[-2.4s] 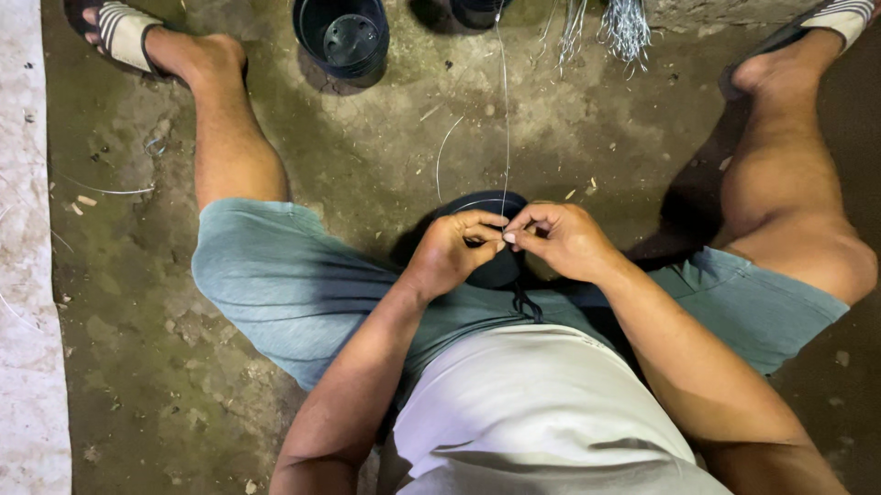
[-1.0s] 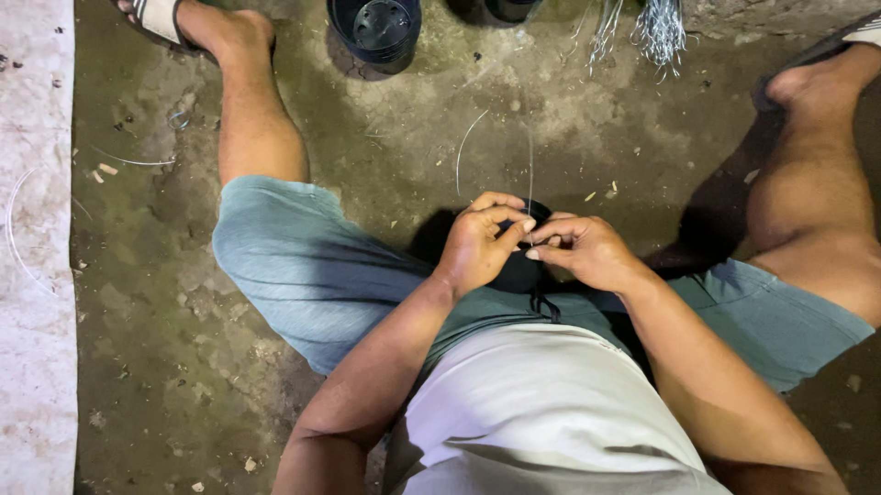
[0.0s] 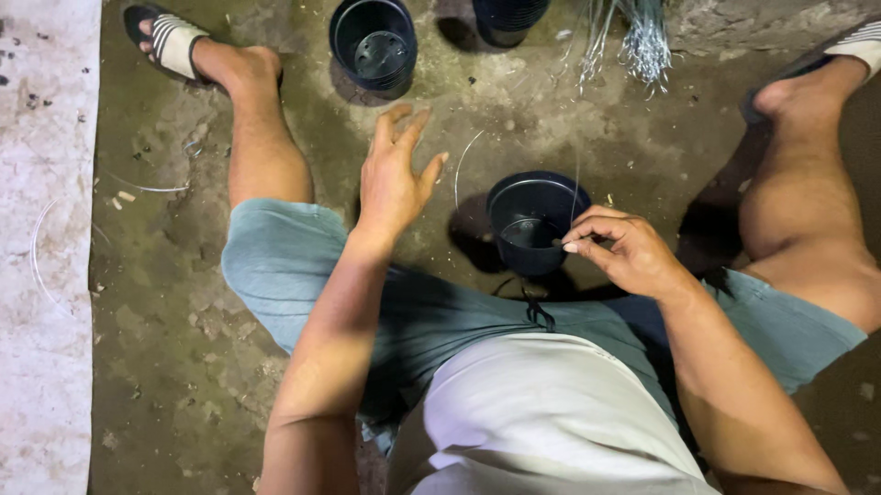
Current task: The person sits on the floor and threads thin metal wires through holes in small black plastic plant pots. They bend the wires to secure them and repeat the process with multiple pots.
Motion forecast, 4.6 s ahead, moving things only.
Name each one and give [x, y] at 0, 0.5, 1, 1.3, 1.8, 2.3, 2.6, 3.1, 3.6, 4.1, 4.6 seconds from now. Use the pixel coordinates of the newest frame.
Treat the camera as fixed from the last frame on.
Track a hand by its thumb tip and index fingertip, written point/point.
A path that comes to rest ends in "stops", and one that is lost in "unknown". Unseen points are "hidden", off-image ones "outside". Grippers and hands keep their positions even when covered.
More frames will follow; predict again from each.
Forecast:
black plastic plant pot: [537, 223] [542, 212] [537, 240] [518, 228] [519, 216] [515, 235] [516, 237] [512, 247] [515, 262] [523, 242] [529, 262]
thin wire hanger: [575, 179] [584, 133] [562, 122] [501, 105] [455, 107] [450, 116] [451, 119] [450, 142] [491, 137] [502, 130] [500, 137]
left hand: [440, 160]/[426, 116] [497, 213]/[497, 208] [523, 230]/[523, 229] [519, 213]/[517, 212] [506, 226]/[511, 188] [503, 220]/[507, 203] [504, 222]/[509, 208] [508, 228]/[512, 218] [512, 240]/[518, 239] stops
right hand: [571, 248]/[567, 242] [596, 236]/[591, 233] [592, 220]/[579, 215] [534, 237]/[532, 236] [549, 214]/[550, 212] [535, 216]/[542, 213] [534, 216]/[541, 214] [520, 232]/[523, 224] [523, 247]/[527, 232] [523, 251]/[536, 239] [531, 255]/[541, 244]

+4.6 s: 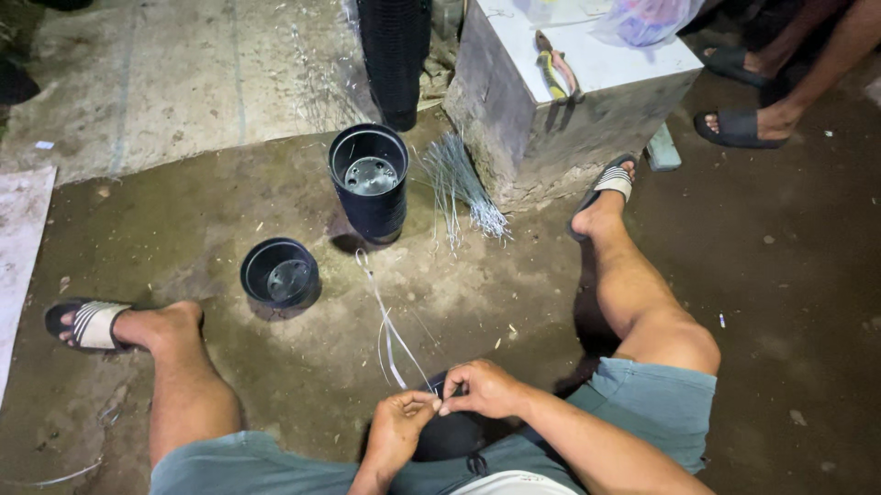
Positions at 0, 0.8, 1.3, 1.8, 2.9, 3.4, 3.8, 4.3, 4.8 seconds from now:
black plastic plant pot: [447, 419] [447, 422] [446, 422] [446, 427] [439, 399] [432, 353] [424, 351] [411, 355] [385, 338]
thin wire hanger: [388, 323] [372, 332] [369, 329] [380, 323] [382, 301] [382, 307] [373, 309] [400, 311] [380, 295]
left hand: [434, 404]/[438, 403] [426, 395]/[430, 395] [426, 394]/[425, 395] [430, 394]/[429, 393] [428, 380]/[426, 378] [383, 310]/[369, 304] [363, 290]/[364, 292] [401, 302]/[398, 297] [372, 299]/[378, 286]
right hand: [444, 413]/[450, 399] [439, 404]/[441, 396] [440, 405]/[445, 404] [432, 407]/[446, 397] [450, 400]/[446, 395] [443, 385]/[447, 377] [441, 383]/[447, 377] [447, 386]/[444, 372] [444, 363]/[429, 324]

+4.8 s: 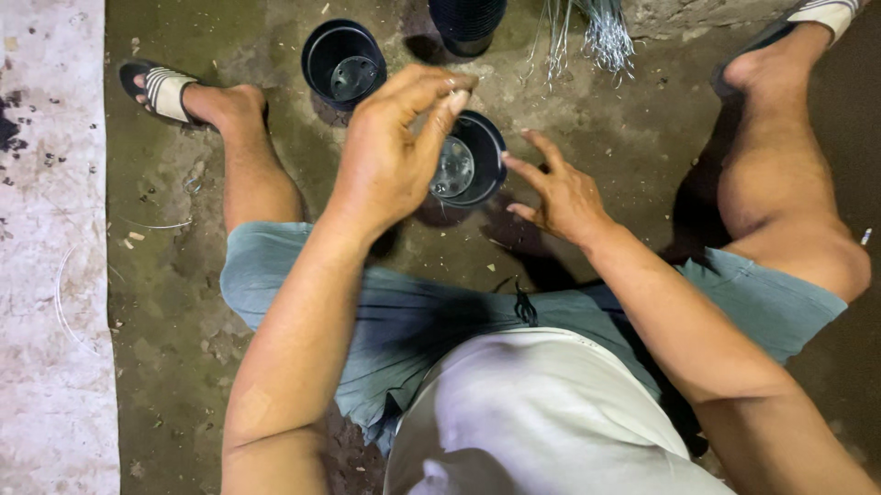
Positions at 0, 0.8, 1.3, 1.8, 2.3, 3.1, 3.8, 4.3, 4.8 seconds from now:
black plastic plant pot: [460, 159] [476, 80] outside outside outside stops
thin wire hanger: hidden hidden hidden hidden hidden hidden [475, 166] [405, 152] [400, 174]
left hand: [454, 100]/[464, 84] [411, 9]/outside [460, 216]/[426, 179] [450, 198]/[418, 168] [452, 197]/[425, 164] [462, 193]/[449, 176] [450, 187]/[444, 183] [402, 155]/[411, 149] [356, 115]/[366, 106]
right hand: [512, 210]/[506, 162] [512, 144]/[514, 124] outside outside outside [529, 48]/[541, 53] [479, 194]/[477, 195] [453, 234]/[454, 238] [460, 257]/[461, 257]

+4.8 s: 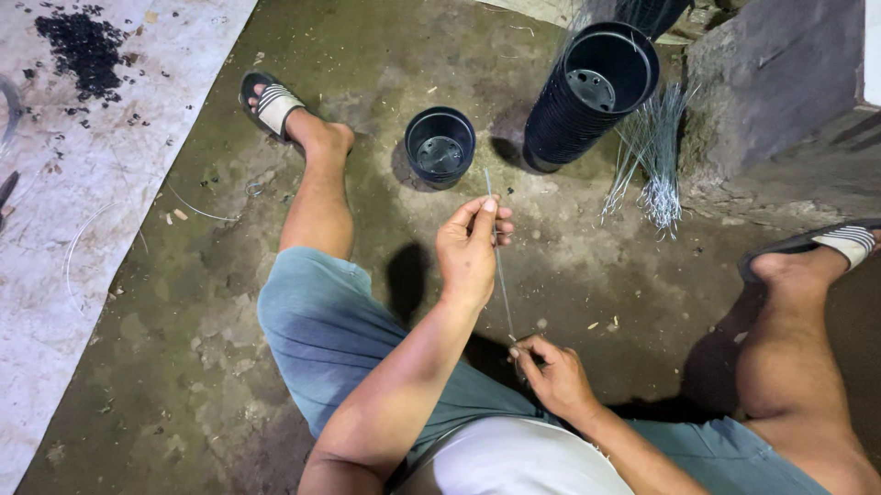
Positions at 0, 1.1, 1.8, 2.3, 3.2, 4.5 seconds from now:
thin wire hanger: [498, 261] [548, 305] [601, 279] [570, 293] [556, 274] [520, 278]
left hand: [490, 205]/[499, 200] [622, 308]/[627, 294] [594, 286]/[601, 278] [543, 319]/[546, 317] [528, 308]/[521, 295] [502, 233]/[506, 221]
right hand: [518, 352]/[517, 352] [645, 310]/[650, 294] [600, 286]/[616, 281] [643, 252]/[649, 247] [567, 311]/[564, 304] [526, 254]/[526, 262]

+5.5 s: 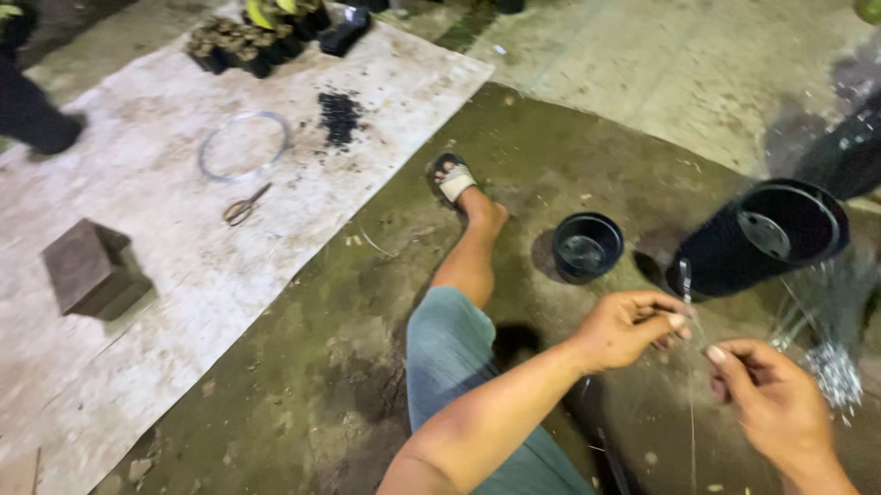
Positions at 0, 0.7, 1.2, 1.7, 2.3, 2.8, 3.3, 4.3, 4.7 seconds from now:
black plastic plant pot: [586, 246] [586, 246] [586, 246] [586, 246] [592, 238] [608, 220] [682, 365] [690, 388] [685, 398]
thin wire hanger: [691, 364] [707, 326] [660, 384] [785, 403] [770, 391] [783, 373] outside outside outside
left hand: [675, 321]/[686, 315] [687, 296]/[700, 288] [637, 296]/[646, 286] [603, 283]/[602, 269] [596, 265]/[592, 266] [610, 240]/[612, 234] [661, 340]/[667, 341] [675, 388]/[687, 383] [674, 393]/[686, 384]
right hand: [718, 359]/[711, 357] [720, 412]/[706, 403] outside [702, 451]/[689, 442] [667, 438]/[658, 431] [676, 418]/[667, 407] [760, 393]/[757, 382] [770, 399]/[775, 386] [710, 399]/[715, 381]

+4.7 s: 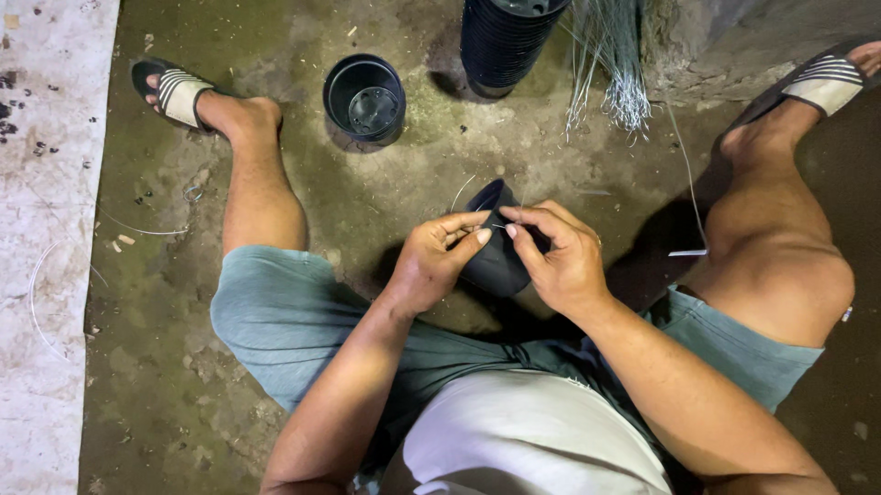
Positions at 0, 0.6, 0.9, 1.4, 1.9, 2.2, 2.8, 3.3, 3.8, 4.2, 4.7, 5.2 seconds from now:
black plastic plant pot: [493, 241] [489, 237] [479, 230] [472, 226] [489, 235] [510, 271] [504, 246] [500, 254] [504, 274] [500, 265] [506, 284] [508, 307]
thin wire hanger: [681, 151] [526, 94] [511, 63] [512, 60] [479, 108] [473, 126] [462, 171] [478, 151] [493, 163] [486, 160] [495, 156] [521, 184]
left hand: [486, 237]/[496, 218] [486, 241]/[491, 219] [491, 242]/[495, 218] [493, 245]/[497, 224] [507, 240]/[502, 233] [507, 247]/[509, 238] [494, 263]/[499, 256] [496, 258]/[494, 248] [498, 269]/[494, 245] [494, 252]/[498, 254] [498, 252]/[499, 251] [510, 261]/[510, 256]
right hand: [512, 229]/[508, 211] [511, 232]/[506, 211] [512, 234]/[506, 211] [507, 240]/[503, 214] [510, 248]/[503, 225] [516, 259]/[515, 224] [516, 270]/[528, 259] [522, 272]/[529, 256] [516, 264]/[518, 263] [520, 271]/[521, 261] [513, 276]/[517, 271] [509, 270]/[515, 261]

